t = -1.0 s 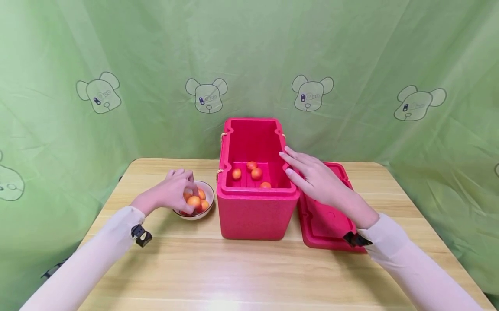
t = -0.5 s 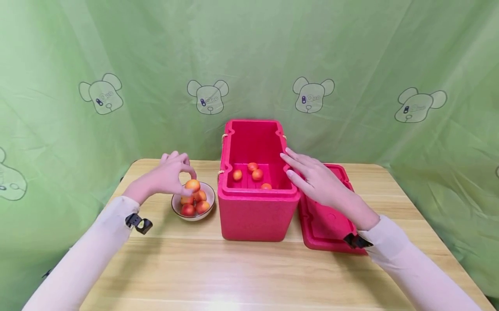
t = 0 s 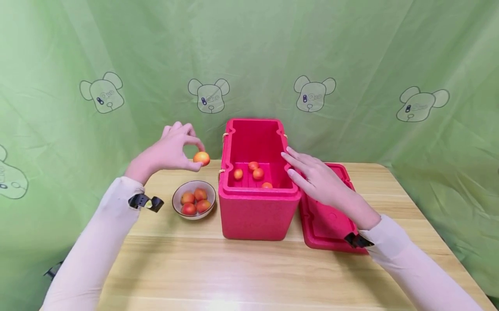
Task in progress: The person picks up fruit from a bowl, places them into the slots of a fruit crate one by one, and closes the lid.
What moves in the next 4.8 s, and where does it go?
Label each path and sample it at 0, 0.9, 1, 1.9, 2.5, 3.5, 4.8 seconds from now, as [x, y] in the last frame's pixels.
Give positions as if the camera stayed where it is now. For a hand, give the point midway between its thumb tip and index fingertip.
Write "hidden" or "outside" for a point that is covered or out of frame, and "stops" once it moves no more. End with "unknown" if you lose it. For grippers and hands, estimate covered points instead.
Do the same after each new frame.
small yellow-orange fruit: [202, 159] [234, 133] [238, 134] [246, 145] [247, 153] hidden hidden
left hand: [215, 161] [246, 135] [249, 135] [258, 146] [259, 153] [260, 153] [248, 146]

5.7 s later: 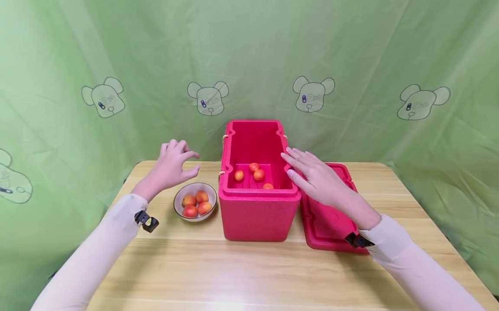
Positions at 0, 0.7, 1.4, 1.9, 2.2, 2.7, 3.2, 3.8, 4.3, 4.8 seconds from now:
left hand: [212, 164] [206, 184] [202, 196] [203, 199] [204, 200] [204, 201] [204, 201] [204, 200] [204, 198] [203, 193]

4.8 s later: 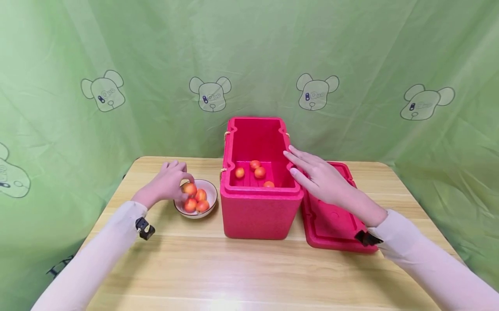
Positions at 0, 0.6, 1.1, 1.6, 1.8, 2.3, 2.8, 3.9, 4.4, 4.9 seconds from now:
small orange-red fruit: [189, 189] [195, 171] [207, 152] [221, 138] [228, 138] [247, 147] [251, 152] [260, 161] [260, 163] [255, 183]
left hand: [203, 190] [208, 172] [220, 153] [234, 141] [242, 140] [259, 147] [262, 151] [273, 161] stops

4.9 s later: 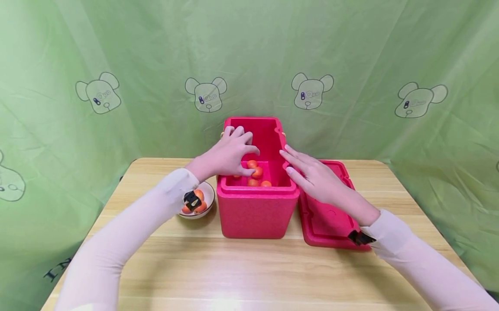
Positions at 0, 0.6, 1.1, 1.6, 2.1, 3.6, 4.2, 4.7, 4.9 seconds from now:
small red-orange fruit: [188, 207] [188, 207] [188, 207] [188, 207] [188, 207] [186, 199] [185, 176] [199, 155] [208, 147]
left hand: [268, 163] [267, 161] [245, 157] [225, 168] [209, 191] [200, 200] [200, 178] [213, 157] [222, 148]

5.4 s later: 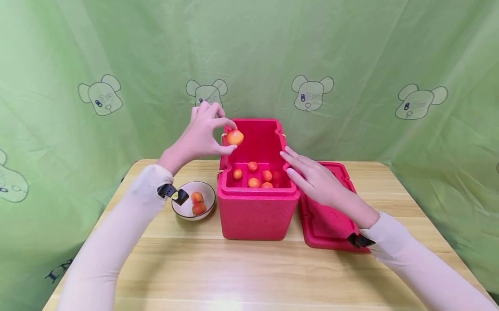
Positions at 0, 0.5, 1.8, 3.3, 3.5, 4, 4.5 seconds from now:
small red-orange fruit: [235, 138] [252, 153] [254, 165] hidden hidden hidden hidden
left hand: [247, 139] [264, 153] [268, 164] [265, 158] [261, 155] [245, 151] [223, 160]

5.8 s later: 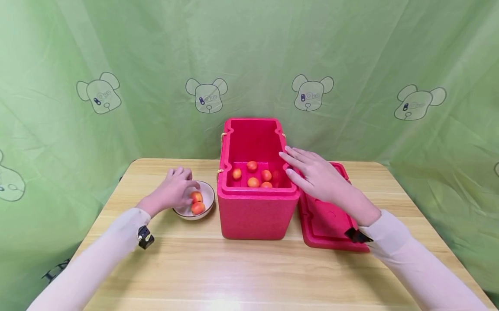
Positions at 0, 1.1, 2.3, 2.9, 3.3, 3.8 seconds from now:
small orange-red fruit: [196, 197] [193, 199] [189, 193] [187, 178] [197, 161] [217, 142]
left hand: [210, 195] [207, 199] [203, 196] [201, 180] [210, 163] [230, 145]

